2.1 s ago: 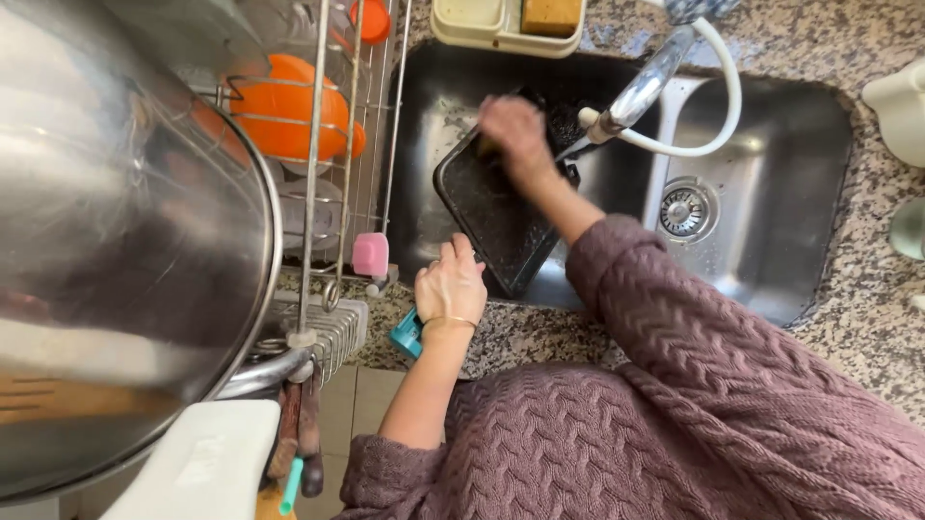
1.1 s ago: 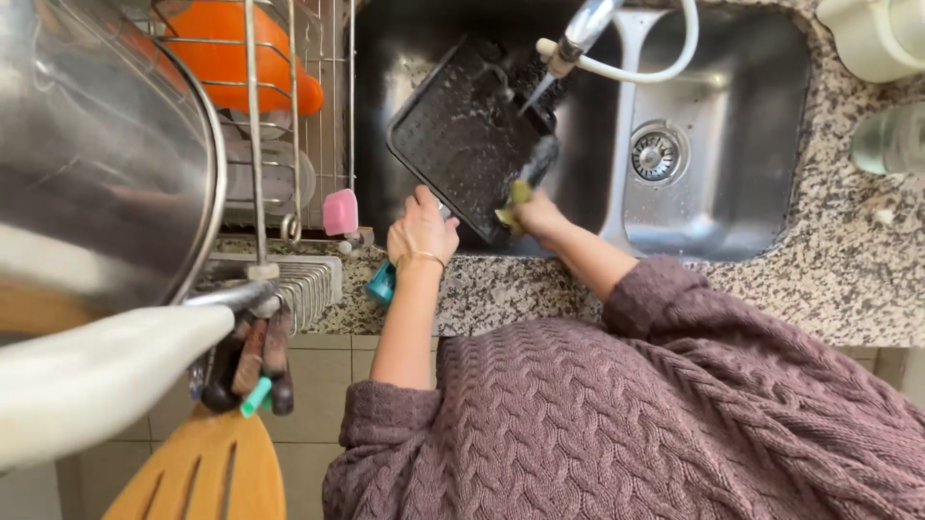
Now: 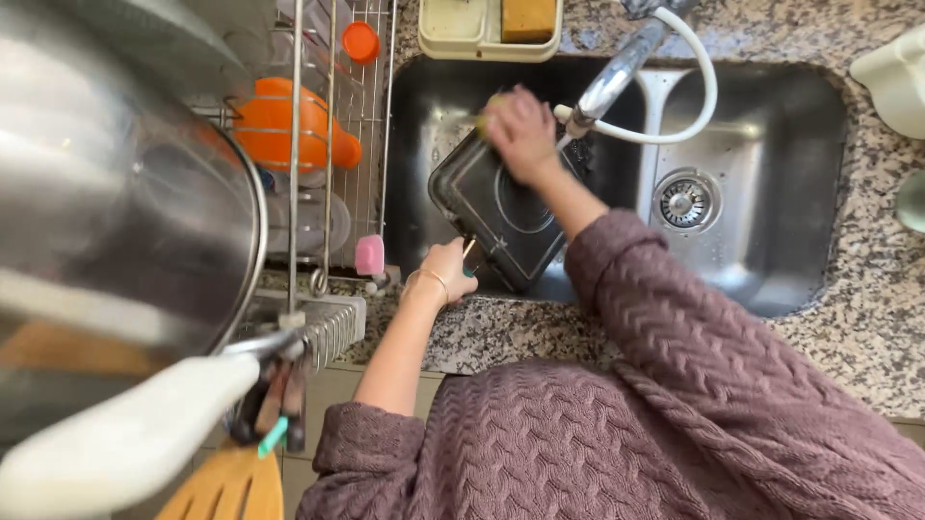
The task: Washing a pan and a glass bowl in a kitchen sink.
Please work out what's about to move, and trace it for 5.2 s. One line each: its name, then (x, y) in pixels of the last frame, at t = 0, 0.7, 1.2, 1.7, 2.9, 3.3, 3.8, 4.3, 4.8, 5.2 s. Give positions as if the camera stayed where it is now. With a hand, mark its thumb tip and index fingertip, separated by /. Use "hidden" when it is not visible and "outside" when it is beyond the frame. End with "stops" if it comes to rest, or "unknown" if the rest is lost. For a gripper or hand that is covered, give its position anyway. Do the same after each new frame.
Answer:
square black pan with teal handle: (506, 199) (507, 198) (497, 192) (510, 209) (652, 185) (664, 176) (682, 174) (623, 176) (621, 165) (610, 202)
yellow-green sponge: (491, 118) (587, 191) (554, 171) (574, 280) hidden hidden hidden (790, 232) stops
left hand: (470, 279)/(464, 256) (486, 271)/(454, 251) (480, 270)/(462, 249) (466, 285)/(457, 262) (534, 185)/(551, 172) (547, 169)/(566, 156) (568, 176)/(579, 160) (524, 211)/(527, 191) (523, 200)/(530, 183) (509, 204)/(522, 185)
right hand: (490, 127)/(488, 108) (570, 197)/(594, 187) (525, 162)/(552, 141) (579, 270)/(567, 258) (712, 248)/(723, 231) (740, 157)/(723, 162) (768, 150)/(756, 155) (602, 116)/(662, 83) (662, 163)/(708, 137) (677, 183)/(677, 192)

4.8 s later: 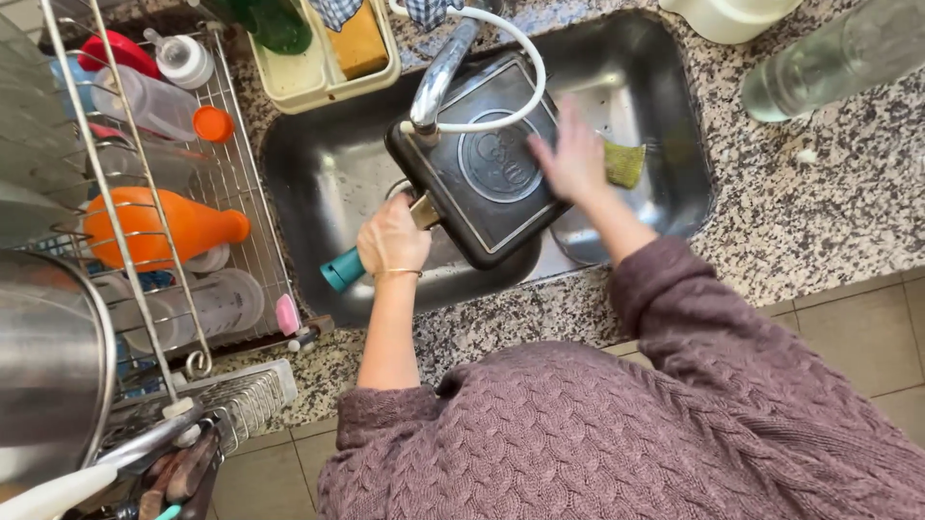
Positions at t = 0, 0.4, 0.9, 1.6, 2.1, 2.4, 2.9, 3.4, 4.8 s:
square black pan with teal handle: (484, 159) (492, 194) (617, 146) (660, 161) (534, 172) (531, 186) (445, 216) (509, 177) (499, 163)
left hand: (409, 223)/(410, 205) (390, 232)/(395, 211) (504, 229)/(490, 218) (557, 195)/(532, 179) (458, 261)/(424, 221) (436, 256)/(405, 226) (409, 312)/(375, 305) (425, 259)/(414, 240) (403, 204)/(407, 195)
right hand: (528, 142)/(561, 104) (550, 154)/(562, 161) (784, 79)/(697, 121) (747, 153)/(745, 149) (588, 119)/(595, 125) (589, 143)/(587, 144) (482, 142)/(483, 126) (569, 130)/(580, 118) (558, 136)/(549, 122)

